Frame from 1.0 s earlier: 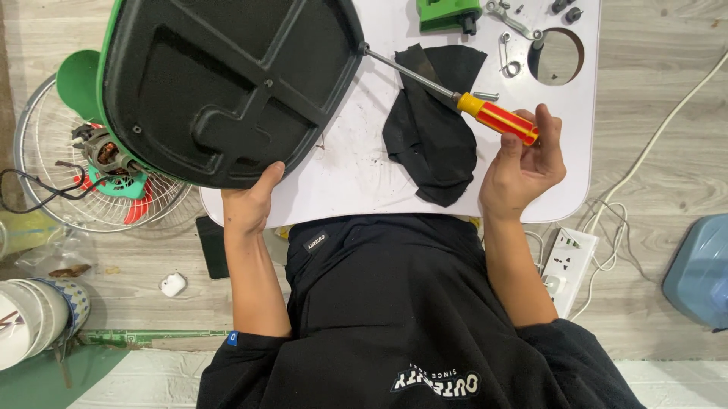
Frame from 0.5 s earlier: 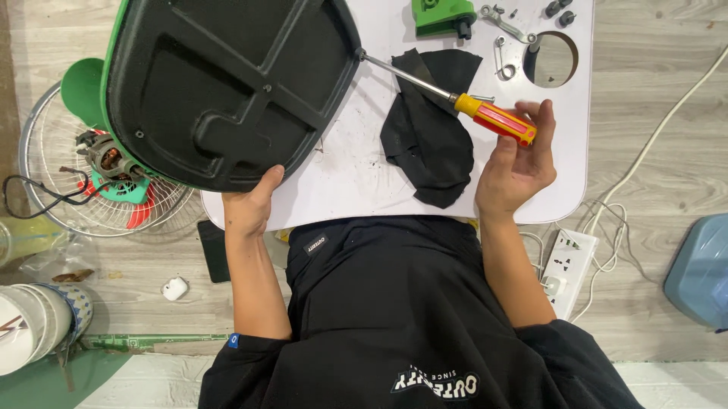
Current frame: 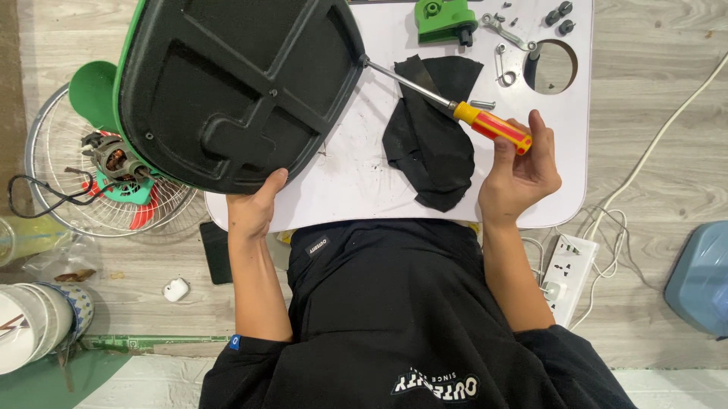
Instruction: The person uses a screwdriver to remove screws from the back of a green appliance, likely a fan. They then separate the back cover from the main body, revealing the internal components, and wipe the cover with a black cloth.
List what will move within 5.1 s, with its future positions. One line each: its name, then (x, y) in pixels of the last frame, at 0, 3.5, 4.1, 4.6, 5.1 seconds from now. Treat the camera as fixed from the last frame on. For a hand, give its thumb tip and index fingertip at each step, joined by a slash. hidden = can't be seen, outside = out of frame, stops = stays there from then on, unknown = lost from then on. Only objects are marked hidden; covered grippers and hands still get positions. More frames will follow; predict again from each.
green fan base with black underside: (239, 80) (254, 68) (246, 78) (231, 75) (231, 75)
red and yellow screwdriver handle: (493, 127) (516, 163) (494, 164) (487, 177) (527, 176)
metal screwdriver shaft: (411, 84) (439, 130) (429, 130) (418, 139) (384, 165)
left hand: (291, 175)/(269, 152) (80, 263)/(20, 268) (287, 171)/(231, 149) (255, 196)/(188, 208) (367, 166)/(381, 160)
right hand: (499, 133)/(537, 107) (707, 180)/outside (488, 178)/(485, 152) (473, 179)/(466, 157) (510, 181)/(500, 159)

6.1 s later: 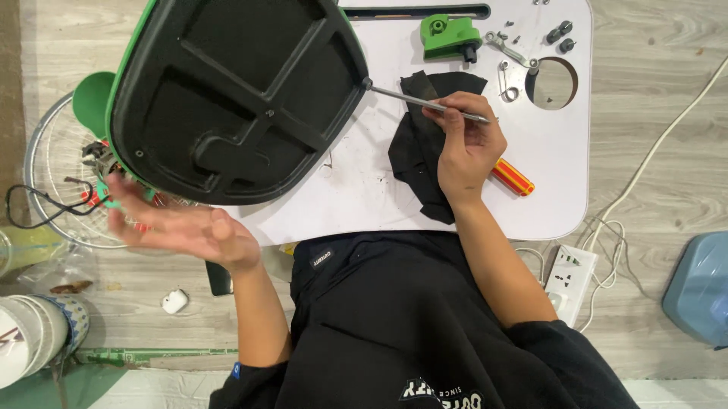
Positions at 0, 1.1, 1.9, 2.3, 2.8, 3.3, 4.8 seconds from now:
green fan base with black underside: (239, 91) (245, 97) (246, 98) (246, 97) (245, 98) (253, 107) (248, 106)
metal screwdriver shaft: (430, 105) (428, 109) (422, 112) (415, 119) (417, 121) (427, 132) (417, 115)
left hand: (222, 204)/(118, 206) (279, 187)/(245, 166) (278, 188)/(251, 167) (278, 187)/(249, 165) (276, 189)/(244, 165) (278, 194)/(258, 176) (277, 193)/(260, 176)
right hand: (447, 106)/(447, 101) (440, 103)/(440, 105) (436, 112)/(428, 106) (420, 121)/(416, 116) (431, 134)/(421, 123) (399, 116)/(383, 124) (405, 111)/(396, 88)

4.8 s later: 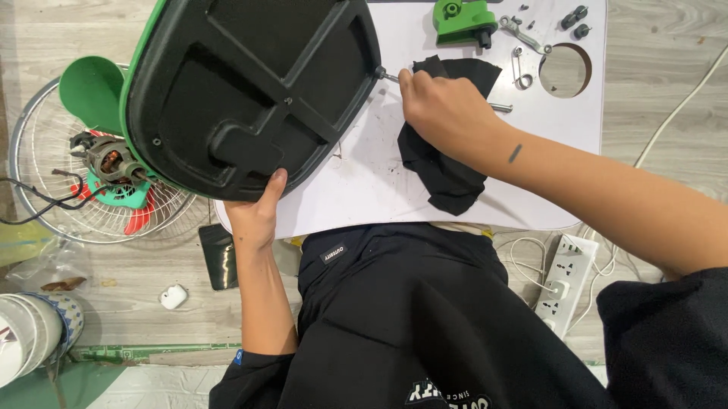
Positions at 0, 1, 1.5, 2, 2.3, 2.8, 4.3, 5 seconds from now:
right hand: (420, 93)/(411, 68) (416, 95)/(398, 61) (404, 90)/(406, 102) (399, 83)/(401, 102) (400, 81)/(401, 80) (395, 79)/(393, 93) (392, 78)/(395, 74) (386, 66)/(384, 64)

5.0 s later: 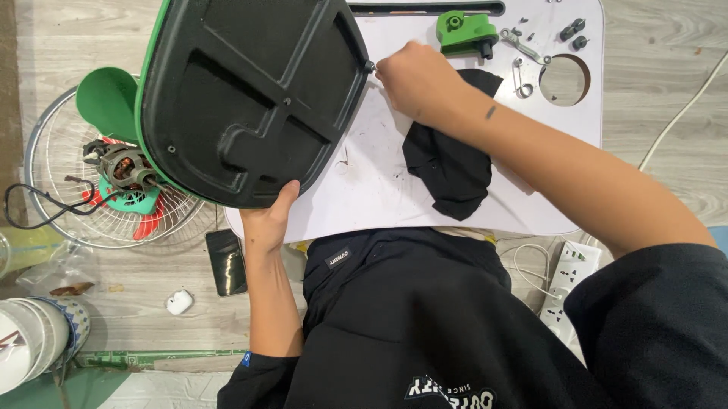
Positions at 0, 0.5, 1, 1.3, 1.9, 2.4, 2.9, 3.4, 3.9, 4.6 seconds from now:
green fan base with black underside: (253, 86) (250, 86) (246, 86) (252, 86) (250, 88) (252, 89) (248, 94) (257, 109) (282, 118) (264, 111)
metal screwdriver shaft: (423, 94) (424, 98) (424, 97) (429, 94) (431, 96) (429, 95) (422, 88) (406, 55) (414, 62) (421, 55)
small black rubber foot with screw: (370, 67) (370, 67) (370, 67) (370, 67) (370, 67) (370, 67) (364, 68) (320, 63) (294, 71) (346, 66)
left hand: (292, 188)/(276, 169) (291, 188)/(278, 172) (288, 189)/(272, 168) (289, 190)/(272, 167) (287, 191)/(272, 170) (287, 191)/(269, 168) (293, 197)/(274, 175) (323, 201)/(318, 196) stops
right hand: (387, 75)/(385, 73) (382, 85)/(381, 91) (391, 85)/(385, 100) (390, 84)/(383, 99) (399, 88)/(405, 108) (410, 89)/(414, 88) (400, 82)/(400, 96) (400, 64)/(407, 70) (395, 67)/(389, 65) (386, 62)/(397, 61)

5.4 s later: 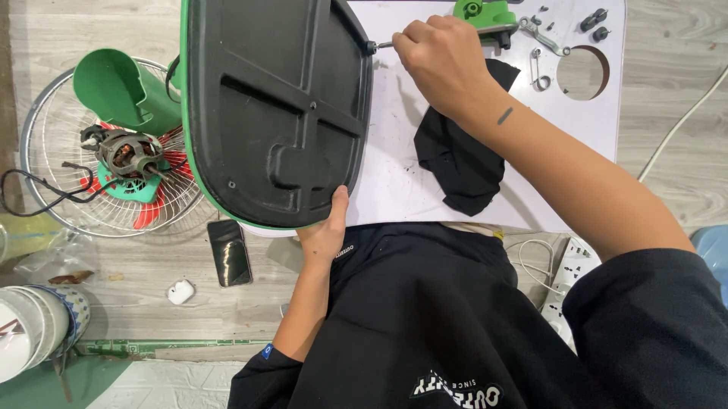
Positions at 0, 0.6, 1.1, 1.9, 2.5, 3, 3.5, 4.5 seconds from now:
green fan base with black underside: (276, 95) (278, 96) (280, 94) (285, 87) (224, 89) (243, 82) (369, 72) (369, 72)
metal screwdriver shaft: (446, 36) (446, 34) (458, 40) (470, 50) (517, 81) (501, 93) (497, 87) (409, 181)
small black rubber foot with screw: (371, 48) (370, 48) (376, 47) (404, 53) (458, 65) (454, 67) (457, 61) (407, 166)
left hand: (340, 190)/(337, 186) (338, 190)/(334, 184) (337, 189)/(332, 180) (341, 184)/(332, 173) (257, 205)/(222, 172) (272, 199)/(231, 162) (308, 172)/(224, 113) (401, 169)/(407, 156)
right hand: (409, 44)/(412, 46) (404, 43)/(405, 45) (408, 44)/(401, 35) (417, 51)/(410, 47) (469, 78)/(473, 77) (462, 76)/(472, 72) (464, 71)/(477, 64) (416, 175)/(411, 167)

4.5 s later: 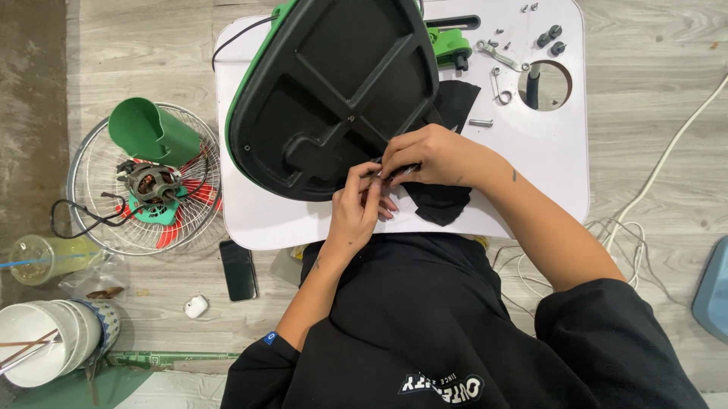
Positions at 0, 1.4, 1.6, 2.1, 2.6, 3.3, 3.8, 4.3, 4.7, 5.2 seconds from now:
green fan base with black underside: (332, 97) (332, 97) (332, 97) (332, 97) (332, 97) (342, 96) (344, 101) (319, 109) (316, 108) (324, 110)
metal screwdriver shaft: (384, 189) (391, 192) (390, 192) (387, 186) (385, 190) (530, 127) (440, 155) (419, 153) (458, 138) (524, 24)
small black rubber foot with screw: (383, 176) (391, 188) (392, 188) (588, 14) (569, 37) (566, 40) (566, 40) (566, 40) (566, 40) hidden
left hand: (376, 179)/(382, 167) (387, 190)/(394, 193) (386, 189)/(393, 188) (395, 197)/(399, 188) (393, 199)/(399, 191) (340, 192)/(270, 165) (337, 194)/(295, 170) (307, 196)/(263, 169) (302, 202)/(271, 172) (310, 205)/(295, 188)
right hand: (391, 183)/(385, 176) (401, 199)/(390, 194) (403, 200)/(387, 191) (583, 20)/(586, 7) (573, 37)/(578, 22) (586, 103)/(568, 114) (429, 157)/(425, 177) (417, 158)/(414, 171) (451, 141)/(443, 145) (493, 18)/(541, 16)

